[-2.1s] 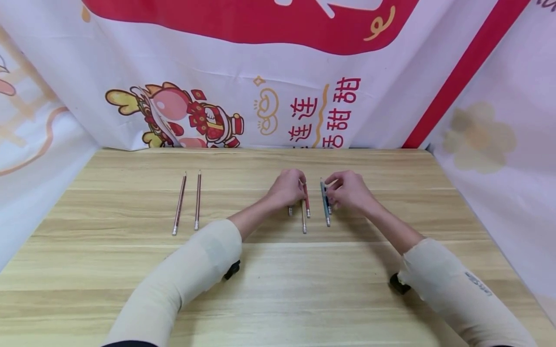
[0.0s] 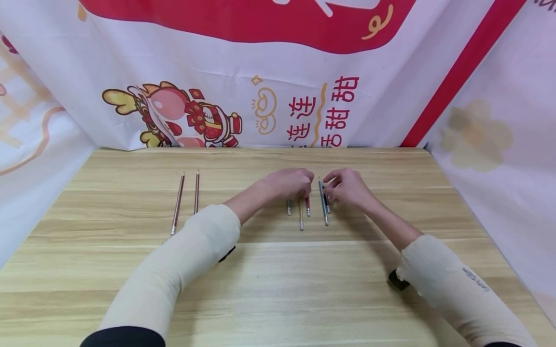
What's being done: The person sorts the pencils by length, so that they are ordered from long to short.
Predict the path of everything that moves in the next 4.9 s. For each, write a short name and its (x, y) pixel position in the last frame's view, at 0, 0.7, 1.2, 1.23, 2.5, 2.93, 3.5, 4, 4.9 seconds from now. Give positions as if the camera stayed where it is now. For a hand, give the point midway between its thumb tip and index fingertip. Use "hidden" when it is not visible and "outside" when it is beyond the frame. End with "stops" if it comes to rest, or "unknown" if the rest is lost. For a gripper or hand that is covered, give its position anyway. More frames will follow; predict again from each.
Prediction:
yellow pencil: (301, 205) (301, 205) (304, 205) (304, 205) (281, 185) (271, 183) (251, 188) (236, 188) (229, 189)
left hand: (294, 195) (297, 196) (299, 199) (299, 198) (273, 179) (267, 178) (250, 175) (240, 178) (233, 173)

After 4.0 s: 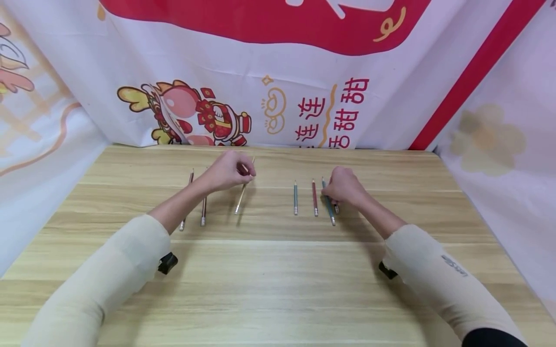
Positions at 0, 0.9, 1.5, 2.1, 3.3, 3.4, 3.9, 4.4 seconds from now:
yellow pencil: (245, 186) (237, 187) (229, 192) (225, 193) (223, 197) stops
longer teal pencil: (328, 201) (325, 199) (317, 196) (314, 194) (295, 193) (293, 194) (284, 193) (278, 193)
left hand: (249, 177) (242, 172) (233, 178) (225, 181) (221, 182) stops
right hand: (323, 195) (318, 191) (310, 188) (305, 185) (288, 183) (286, 183) (277, 183) (270, 183)

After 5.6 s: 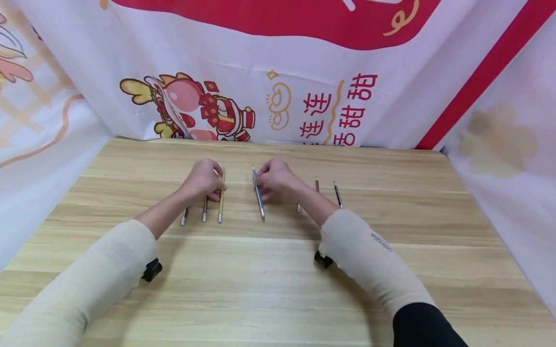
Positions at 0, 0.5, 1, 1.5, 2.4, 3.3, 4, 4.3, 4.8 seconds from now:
longer teal pencil: (258, 192) (251, 192) (246, 191) (243, 190) (238, 193) (237, 192) (243, 198) stops
left hand: (221, 182) (221, 181) (221, 181) (220, 182) (220, 182) (220, 182) (221, 177) (228, 177) (243, 178)
right hand: (250, 181) (244, 182) (237, 181) (236, 177) (234, 179) (232, 179) (239, 178) (246, 179) (263, 180)

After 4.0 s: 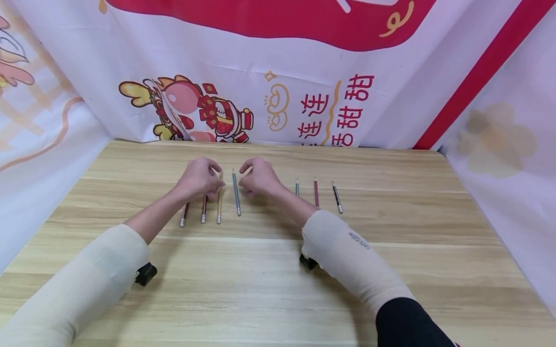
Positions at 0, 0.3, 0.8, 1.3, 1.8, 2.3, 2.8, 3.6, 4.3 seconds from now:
left hand: (220, 178) (227, 178) (242, 179) (255, 181) (272, 185) (287, 186) (296, 188) (312, 186) (313, 194)
right hand: (238, 179) (245, 180) (261, 181) (273, 181) (288, 179) (299, 178) (309, 178) (323, 178) (324, 178)

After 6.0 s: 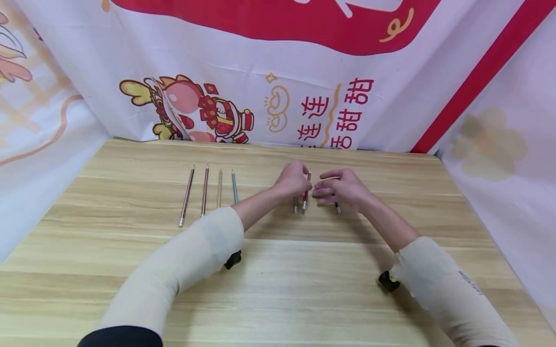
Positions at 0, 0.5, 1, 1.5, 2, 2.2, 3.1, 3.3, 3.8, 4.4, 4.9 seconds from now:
short red pencil: (307, 192) (300, 189) (291, 189) (281, 188) (268, 187) (264, 187) (254, 188) (253, 189) (250, 190) stops
short teal pencil: (295, 205) (295, 205) (295, 205) (295, 205) (295, 205) (295, 198) (298, 199) (300, 198) (297, 195) (292, 192) (285, 191)
left hand: (304, 181) (297, 179) (289, 179) (279, 179) (265, 177) (262, 176) (253, 179) (251, 179) (250, 179) (252, 183) (250, 184)
right hand: (315, 180) (310, 179) (302, 178) (295, 179) (291, 184) (289, 188) (290, 189) (290, 189) (285, 184) (282, 180) (276, 179)

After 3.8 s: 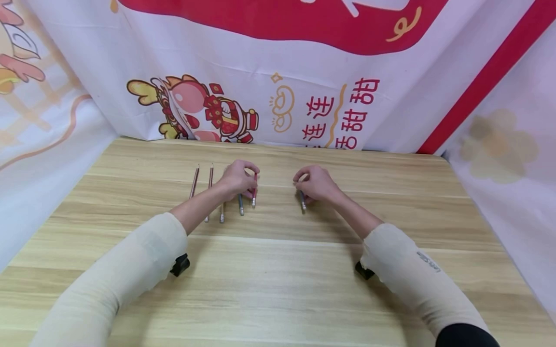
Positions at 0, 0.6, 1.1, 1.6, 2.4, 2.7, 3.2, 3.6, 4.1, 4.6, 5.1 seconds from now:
short red pencil: (255, 190) (255, 192) (253, 193) (252, 193) (252, 195) (252, 196) (252, 195) (251, 203) stops
short teal pencil: (301, 196) (297, 192) (289, 191) (283, 193) (267, 194) stops
left hand: (255, 179) (256, 183) (254, 184) (253, 186) (252, 186) (252, 186) (251, 186) (255, 182) (261, 184) (264, 186) (265, 187)
right hand: (290, 184) (286, 180) (280, 179) (275, 180) (259, 182) (256, 181) (257, 182) (266, 181) (294, 177) (315, 179) (330, 181)

